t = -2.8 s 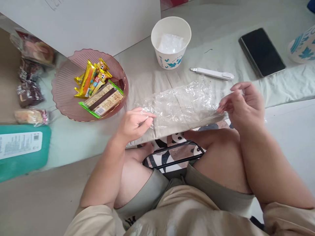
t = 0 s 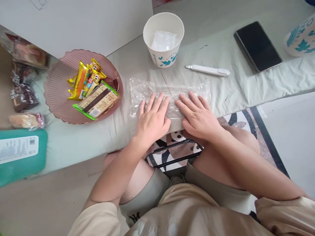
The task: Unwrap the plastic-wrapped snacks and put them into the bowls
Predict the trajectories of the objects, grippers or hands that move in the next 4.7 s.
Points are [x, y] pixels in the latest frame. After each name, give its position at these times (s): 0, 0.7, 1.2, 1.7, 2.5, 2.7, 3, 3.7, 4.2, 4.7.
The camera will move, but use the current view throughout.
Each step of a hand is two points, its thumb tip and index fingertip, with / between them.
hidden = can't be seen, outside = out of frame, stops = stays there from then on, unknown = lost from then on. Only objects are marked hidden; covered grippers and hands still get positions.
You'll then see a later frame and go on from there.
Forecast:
clear plastic wrap sheet: [171, 97] [177, 114] [172, 106] [177, 74] [171, 109] [167, 109] [162, 110] stops
left hand: [164, 117]/[168, 98] [153, 109]/[158, 92] [158, 106]/[147, 82] [165, 93]/[159, 86] [157, 100]/[154, 91] [152, 92]/[146, 89] [151, 90]/[145, 95] [153, 94]/[144, 97] [153, 94]/[144, 96] [152, 91]/[141, 95]
right hand: [183, 117]/[174, 101] [186, 105]/[188, 92] [173, 102]/[175, 102] [179, 85]/[181, 77] [174, 92]/[179, 100] [175, 95]/[180, 103] [180, 95]/[178, 100] [178, 100]/[172, 81] [173, 95]/[182, 95] [178, 105]/[175, 86]

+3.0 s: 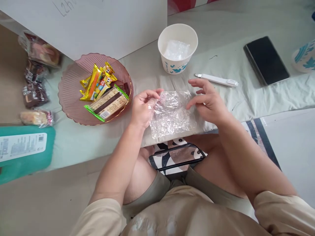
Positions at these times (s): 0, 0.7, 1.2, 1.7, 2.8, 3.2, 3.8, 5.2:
clear plastic wrap sheet: [171, 115] [171, 116] [174, 119] [172, 117] [182, 106] [178, 106] [183, 101] [179, 116]
left hand: [162, 96]/[156, 100] [164, 100]/[155, 102] [165, 100]/[156, 102] [164, 98]/[152, 101] [160, 91]/[159, 85] [165, 99]/[159, 84] [173, 105]/[172, 98] [171, 110]/[169, 88]
right hand: [190, 103]/[187, 107] [188, 108]/[184, 89] [185, 103]/[193, 104] [188, 112]/[186, 94] [194, 87]/[201, 94] [207, 85]/[206, 85] [192, 95]/[198, 73] [180, 116]/[182, 111]

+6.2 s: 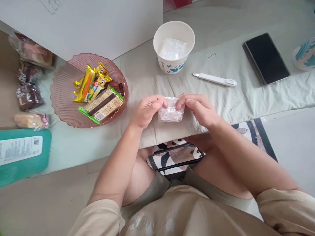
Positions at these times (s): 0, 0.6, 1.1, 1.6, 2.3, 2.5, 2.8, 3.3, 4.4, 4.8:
clear plastic wrap sheet: [171, 109] [161, 93] [176, 54] hidden hidden hidden hidden hidden hidden hidden
clear plastic wrap sheet: [31, 120] [31, 120] [31, 120] [31, 120] [31, 120] [27, 122] [27, 120] [28, 105] [161, 93] [156, 94]
red and orange snack packets: [30, 120] [30, 120] [30, 120] [30, 120] [30, 120] [26, 122] [27, 120] [22, 107] [161, 96] [155, 97]
left hand: [166, 102]/[165, 109] [161, 95]/[154, 96] [178, 55]/[179, 55] [176, 53]/[181, 51] [57, 120]/[45, 111] [62, 114]/[49, 102] [55, 115]/[60, 113] [2, 111]/outside [172, 109]/[156, 84] [158, 99]/[146, 82]
right hand: [179, 104]/[178, 110] [192, 86]/[192, 81] [200, 74]/[200, 71] [195, 75]/[195, 73] [137, 116]/[140, 119] [139, 117]/[141, 119] [135, 121]/[136, 124] [137, 120]/[140, 122] [164, 96]/[174, 95] [208, 79]/[210, 75]

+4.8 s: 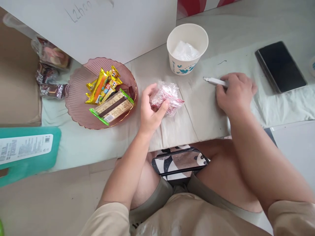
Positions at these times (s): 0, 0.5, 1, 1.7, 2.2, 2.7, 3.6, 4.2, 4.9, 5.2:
clear plastic wrap sheet: [166, 98] [169, 95] [169, 94] [166, 93] [176, 98] [180, 103] [182, 102] [190, 107] stops
red and orange snack packets: [165, 102] [166, 98] [167, 96] [167, 96] [176, 100] [180, 105] [185, 101] [195, 108] [192, 107] [188, 107]
white utility knife: [221, 83] [180, 104] [183, 107] [197, 112] [214, 93] [227, 92] stops
left hand: [169, 104]/[158, 87] [173, 104]/[162, 87] [173, 101]/[159, 90] [160, 96]/[150, 87] [172, 100]/[159, 99] [173, 103]/[168, 93] [156, 102]/[149, 93] [164, 110]/[163, 93] [158, 99]/[161, 103] [157, 99]/[161, 103]
right hand: [218, 85]/[220, 81] [175, 105]/[177, 109] [177, 111]/[188, 112] [193, 116]/[195, 117] [208, 94]/[209, 93] [195, 109]/[185, 94] [224, 97]/[221, 94] [223, 104]/[225, 99] [217, 107]/[217, 102] [223, 100]/[221, 101]

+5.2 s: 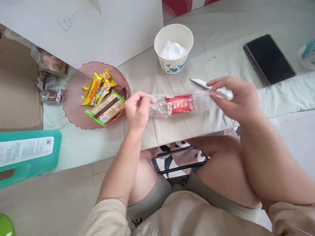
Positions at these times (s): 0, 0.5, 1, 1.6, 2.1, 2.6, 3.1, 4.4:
clear plastic wrap sheet: [178, 104] [185, 101] [201, 88] [180, 103] [185, 107] [190, 93] [172, 108] hidden
red and orange snack packets: [179, 104] [182, 109] [182, 109] [182, 109] [182, 109] [179, 105] [179, 112] [113, 81]
left hand: [147, 98]/[151, 102] [149, 92]/[151, 94] [177, 110]/[179, 102] [155, 122]/[156, 125] [147, 141]/[148, 144] [206, 132]/[207, 132] [149, 125]/[155, 109] unknown
right hand: [211, 95]/[209, 96] [223, 75]/[225, 74] [201, 107]/[197, 103] [201, 116]/[200, 119] [198, 143]/[198, 142] [184, 116]/[179, 99] [181, 118]/[178, 103] [116, 91]/[114, 76]

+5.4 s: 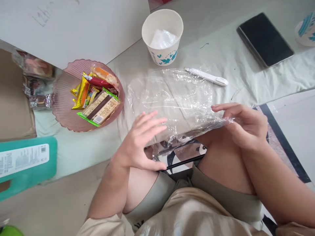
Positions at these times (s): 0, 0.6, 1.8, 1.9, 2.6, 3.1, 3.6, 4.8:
clear plastic wrap sheet: [175, 107] [174, 107] [178, 111] [178, 110] [177, 110] [180, 124] [162, 139] [171, 116]
left hand: [168, 158]/[167, 129] [137, 116]/[138, 121] [142, 114]/[142, 113] [141, 114]/[140, 110] [170, 131]/[173, 121] [168, 124]/[176, 116] [150, 107]/[158, 104] [141, 101]/[146, 104]
right hand: [223, 119]/[222, 125] [209, 129]/[211, 120] [217, 103]/[221, 92] [218, 102]/[222, 91] [187, 125]/[184, 124] [217, 112]/[205, 108] [166, 123]/[165, 108] [182, 89]/[182, 96]

